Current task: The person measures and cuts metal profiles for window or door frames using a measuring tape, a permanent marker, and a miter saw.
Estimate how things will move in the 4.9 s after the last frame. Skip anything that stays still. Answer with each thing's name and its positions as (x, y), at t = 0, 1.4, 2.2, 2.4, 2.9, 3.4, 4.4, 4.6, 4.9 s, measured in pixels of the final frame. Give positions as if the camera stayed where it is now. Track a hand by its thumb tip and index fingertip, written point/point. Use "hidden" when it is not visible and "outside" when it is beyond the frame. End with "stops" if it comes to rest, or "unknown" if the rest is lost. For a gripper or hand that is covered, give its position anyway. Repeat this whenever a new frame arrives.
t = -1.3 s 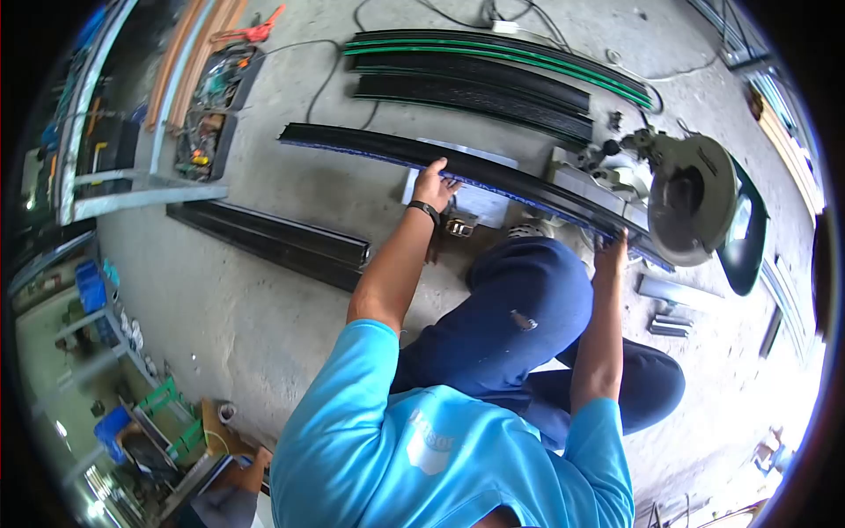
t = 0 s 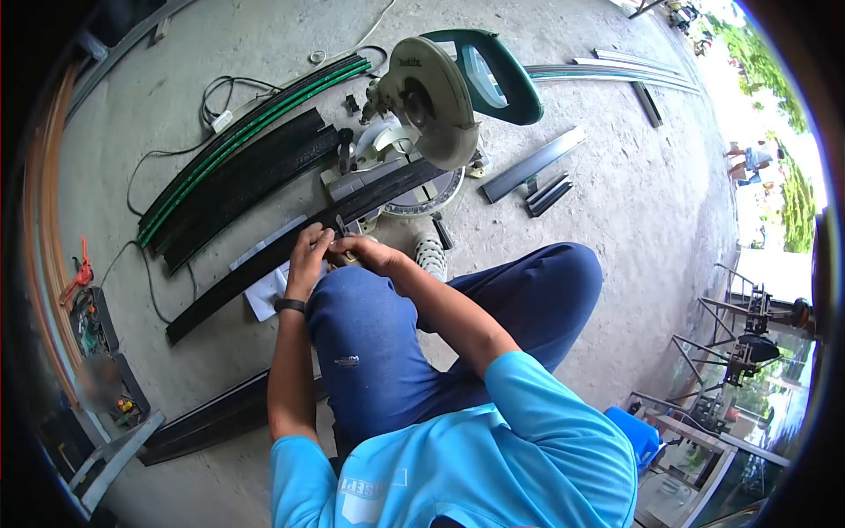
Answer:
long black metal profile: (304, 235) (304, 235) (294, 269) (280, 260) outside stops
yellow tape measure: (339, 253) (286, 270) (297, 210) (293, 211) (284, 275) (268, 288) (257, 289) (253, 289) (217, 312)
permanent marker: hidden (284, 279) (274, 298) (266, 289) (288, 274) (223, 325) (282, 290) (298, 281) (250, 322)
left hand: (327, 233)/(322, 223) (296, 268)/(298, 273) (279, 284)/(284, 286) (273, 276)/(280, 281) (296, 263)/(301, 271) (225, 309)/(229, 312) (306, 269)/(287, 263) (310, 280)/(295, 274) (263, 313)/(259, 319)
right hand: (332, 246)/(328, 255) (377, 250)/(362, 233) (401, 224)/(391, 203) (399, 224)/(389, 202) (379, 257)/(363, 239) (389, 242)/(368, 225) (380, 236)/(364, 214) (368, 233)/(360, 220) (359, 245)/(348, 231)

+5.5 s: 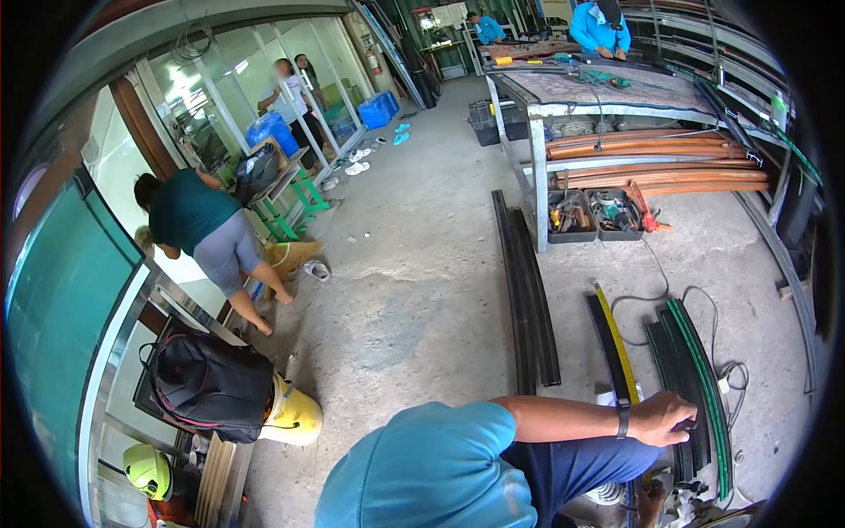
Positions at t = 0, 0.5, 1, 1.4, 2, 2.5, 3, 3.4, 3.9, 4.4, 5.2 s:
yellow tape measure: (626, 370) (630, 371) (631, 372) (633, 374) (635, 376) (637, 376) (640, 384) (634, 374) (632, 375) (629, 376) (633, 382)

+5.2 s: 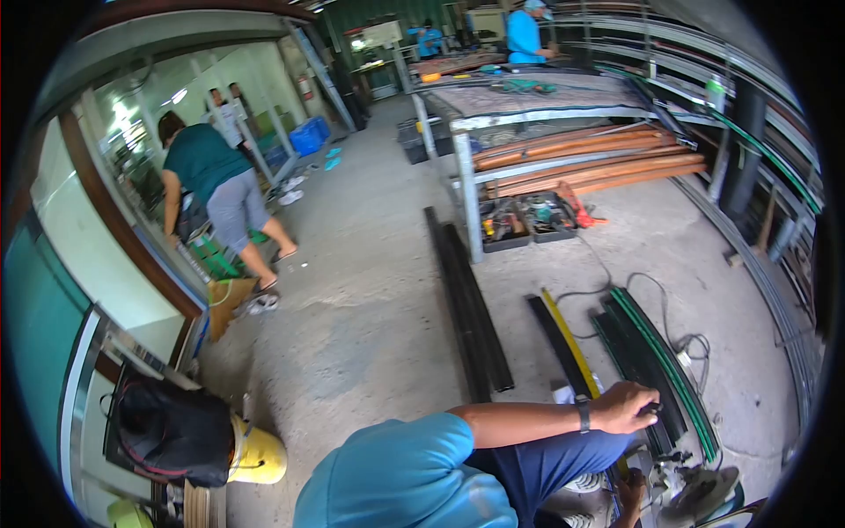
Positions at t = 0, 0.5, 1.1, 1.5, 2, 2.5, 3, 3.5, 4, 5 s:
long black metal profile: (578, 380) (578, 380) (578, 380) (578, 380) (578, 380) (578, 380) (578, 380) (578, 380) (634, 430) (621, 415)
yellow tape measure: (586, 374) (590, 381) (590, 382) (592, 385) (591, 385) (590, 384) (589, 387) (608, 418) (605, 407) (603, 412)
permanent marker: (650, 408) (650, 407) (651, 407) (652, 408) (653, 407) (652, 407) (653, 408) (622, 406) hidden hidden
left hand: (651, 419)/(651, 405) (653, 419)/(653, 403) (655, 419)/(655, 404) (656, 420)/(656, 404) (656, 418)/(654, 405) (656, 418)/(655, 403) (657, 420)/(654, 408) (620, 421)/(625, 405) (594, 438)/(613, 429) (584, 411)/(603, 405)
right hand: (619, 483)/(628, 474) (618, 485)/(629, 475) (620, 489)/(631, 478) (623, 490)/(632, 481) (625, 488)/(635, 476) (624, 484)/(636, 470) (620, 487)/(633, 473) (621, 488)/(634, 475) (622, 486)/(633, 474) (623, 500)/(633, 485)

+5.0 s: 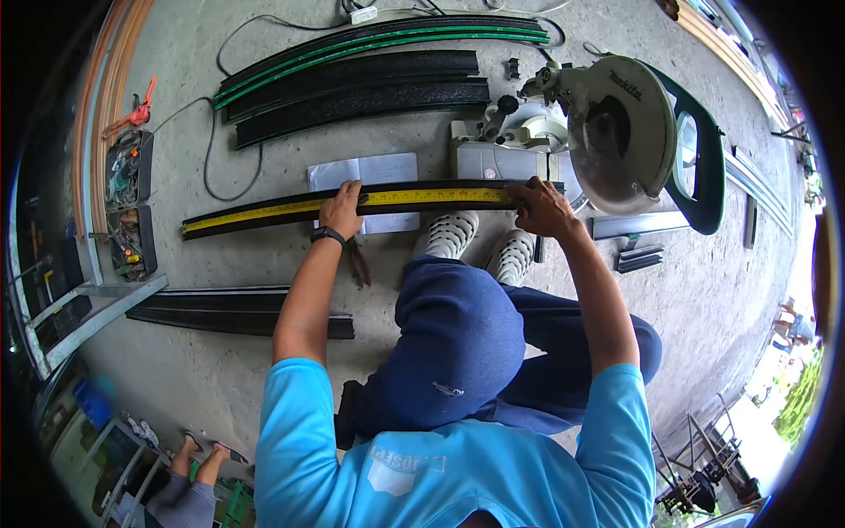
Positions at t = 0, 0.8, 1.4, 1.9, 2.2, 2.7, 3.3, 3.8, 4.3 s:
long black metal profile: (379, 198) (367, 198) (374, 199) (396, 200) (395, 201) (387, 202) stops
yellow tape measure: (367, 198) (360, 202) (366, 202) (397, 200) (396, 201) (383, 203) stops
permanent marker: hidden (351, 146) (378, 146) (407, 154) (426, 159) (459, 171) (467, 176) stops
left hand: (357, 215)/(358, 183) (366, 167)/(359, 157) (391, 150)/(385, 147) (392, 218)/(395, 182) (394, 214)/(394, 182) (470, 158)/(469, 178) (484, 184)/(482, 181) stops

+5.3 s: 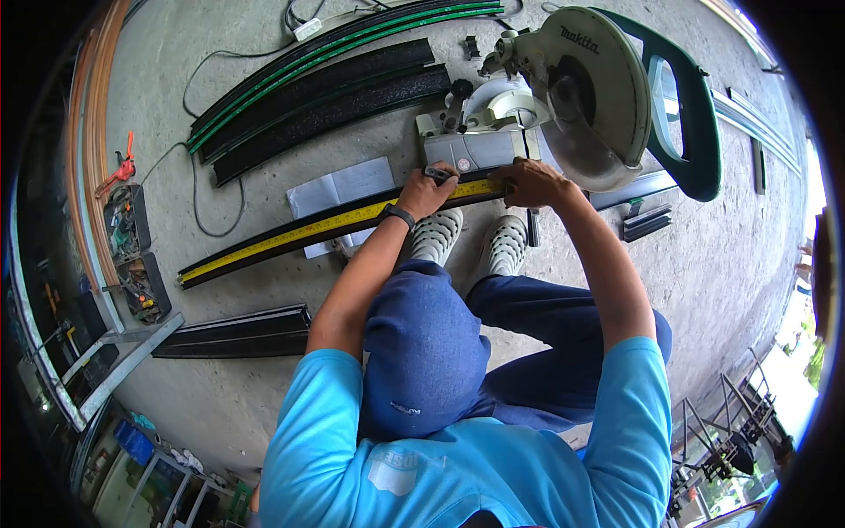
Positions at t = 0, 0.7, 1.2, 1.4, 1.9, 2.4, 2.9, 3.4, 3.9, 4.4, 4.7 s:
yellow tape measure: (354, 216) (357, 216) (356, 216) (353, 218) (344, 224) (322, 241) (280, 238) (285, 234) (280, 236) (268, 243) (260, 240)
permanent marker: (438, 174) (433, 176) (436, 174) (429, 176) (215, 321) hidden hidden hidden hidden hidden hidden
left hand: (454, 181)/(454, 176) (453, 181)/(453, 178) (454, 180)/(452, 176) (448, 175)/(449, 173) (220, 282)/(236, 261) outside outside outside outside outside outside
right hand: (510, 202)/(494, 178) (508, 202)/(493, 177) (510, 200)/(492, 178) (508, 201)/(495, 178) (508, 208)/(493, 181) (503, 218)/(489, 192) (489, 232)/(473, 203) (491, 241)/(475, 210) (486, 236)/(470, 210) (486, 238)/(470, 211) (482, 233)/(468, 205)

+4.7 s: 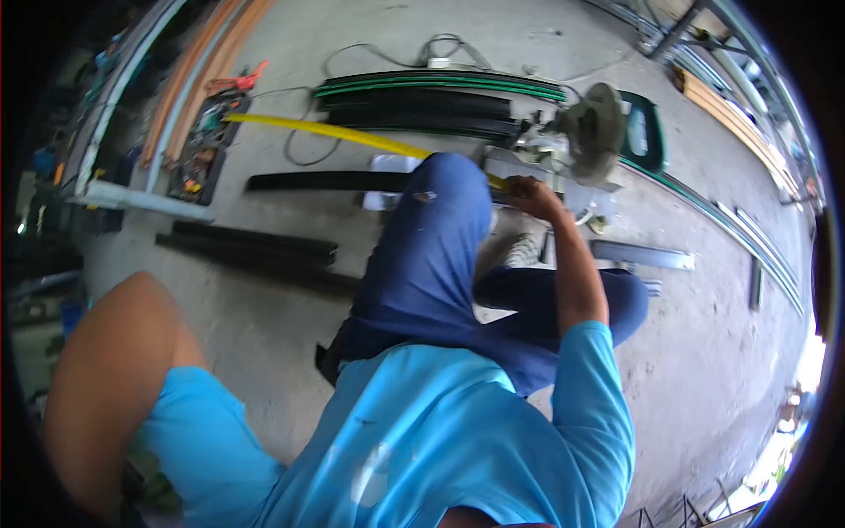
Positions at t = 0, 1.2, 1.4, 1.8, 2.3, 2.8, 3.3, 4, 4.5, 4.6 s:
yellow tape measure: (370, 139) (280, 158) (284, 155) (284, 156) (307, 150) (305, 149) (281, 166) (283, 155) stops
right hand: (513, 200)/(509, 181) (459, 184)/(450, 168) stops

